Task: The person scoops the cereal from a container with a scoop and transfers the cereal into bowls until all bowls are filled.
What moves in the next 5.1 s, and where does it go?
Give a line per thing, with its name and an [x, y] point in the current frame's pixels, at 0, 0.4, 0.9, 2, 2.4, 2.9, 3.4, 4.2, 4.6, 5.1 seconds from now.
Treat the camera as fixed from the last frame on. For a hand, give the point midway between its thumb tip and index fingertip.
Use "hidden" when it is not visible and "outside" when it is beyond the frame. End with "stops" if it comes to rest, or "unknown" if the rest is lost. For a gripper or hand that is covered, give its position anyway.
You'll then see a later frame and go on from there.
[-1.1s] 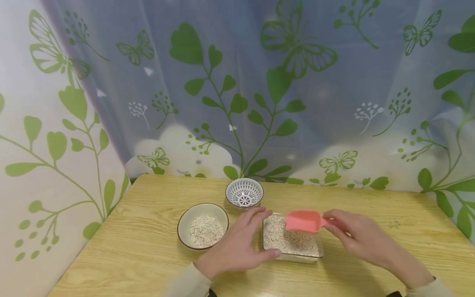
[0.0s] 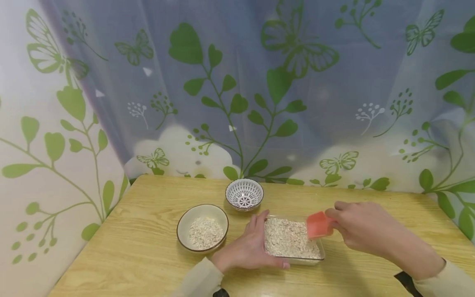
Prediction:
pink plastic scoop: [320, 225] [313, 227] [309, 230] [301, 235] [302, 236] [307, 235] [310, 222] [310, 219] [309, 217] [302, 213]
left hand: [277, 229] [276, 229] [275, 228] [276, 229] [276, 229] [276, 229] [277, 229] [274, 220] [249, 209] [216, 209]
right hand: [325, 222] [320, 223] [312, 225] [304, 231] [304, 233] [313, 231] [320, 223] [320, 220] [319, 218] [313, 215]

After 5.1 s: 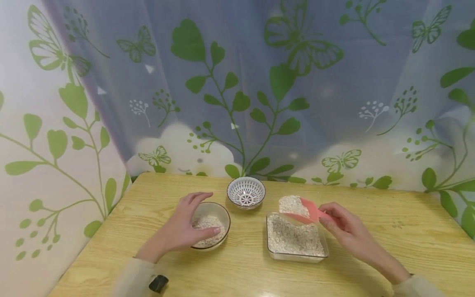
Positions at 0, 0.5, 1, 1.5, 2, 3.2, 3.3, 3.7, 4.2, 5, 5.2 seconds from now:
pink plastic scoop: [304, 211] [291, 205] [272, 203] [252, 206] [232, 211] [215, 212] [215, 212] [216, 214] [231, 212] [263, 210] [274, 213]
left hand: [218, 207] [207, 215] [204, 219] [204, 219] [204, 219] [204, 218] [204, 219] [204, 219] [203, 218] [218, 216] [222, 216]
right hand: [315, 214] [302, 208] [285, 207] [265, 208] [242, 211] [228, 220] [229, 219] [233, 219] [245, 213] [278, 210] [288, 213]

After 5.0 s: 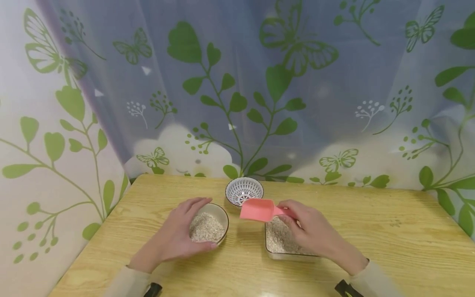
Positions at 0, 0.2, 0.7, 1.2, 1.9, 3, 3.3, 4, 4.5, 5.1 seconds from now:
pink plastic scoop: [261, 210] [272, 213] [288, 225] [300, 233] [313, 233] [312, 232] [308, 231] [300, 233] stops
left hand: [216, 216] [220, 217] [233, 221] [258, 230] [275, 226] stops
right hand: [276, 210] [286, 213] [301, 223] [312, 229] [323, 229] [315, 227] [313, 225] [303, 229] [301, 230] [306, 228]

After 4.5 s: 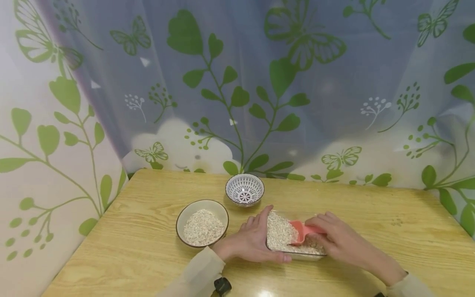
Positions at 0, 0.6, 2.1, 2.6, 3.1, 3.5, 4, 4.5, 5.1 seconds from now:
pink plastic scoop: [299, 232] [302, 232] [311, 213] [308, 212] [298, 209] [285, 205] [265, 202] [245, 205] [225, 214]
right hand: [302, 229] [307, 226] [322, 216] [319, 214] [310, 212] [297, 208] [278, 205] [258, 207] [238, 213]

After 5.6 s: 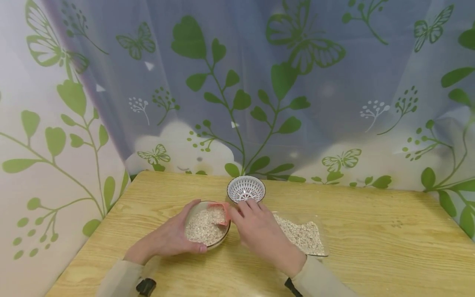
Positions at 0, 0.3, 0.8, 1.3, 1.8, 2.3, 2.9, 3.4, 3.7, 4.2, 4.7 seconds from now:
pink plastic scoop: [220, 214] [214, 214] [214, 206] [214, 208] [223, 211] [268, 215] [295, 234] [302, 236] [307, 235] [313, 234] [314, 234]
cream bowl with dark rim: [205, 225] [205, 225] [205, 225] [204, 225] [205, 225] [205, 226] [205, 225] [202, 225] [192, 212] [184, 201] [179, 199]
left hand: [206, 218] [206, 218] [206, 218] [206, 218] [207, 217] [218, 223] [222, 224] [219, 222] [209, 211] [202, 197] [197, 193]
right hand: [234, 212] [229, 217] [228, 213] [228, 215] [238, 211] [280, 215] [308, 229] [311, 232] [314, 230] [323, 230] [324, 230]

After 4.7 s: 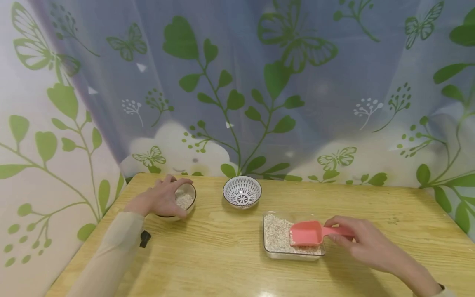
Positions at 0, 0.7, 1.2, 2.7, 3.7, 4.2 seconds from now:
pink plastic scoop: [310, 233] [314, 229] [317, 230] [296, 231] [292, 233] [297, 229]
left hand: [193, 195] [244, 199] [269, 223] [276, 226] stops
right hand: [320, 229] [323, 224] [323, 225] [300, 227] [296, 229] [305, 227]

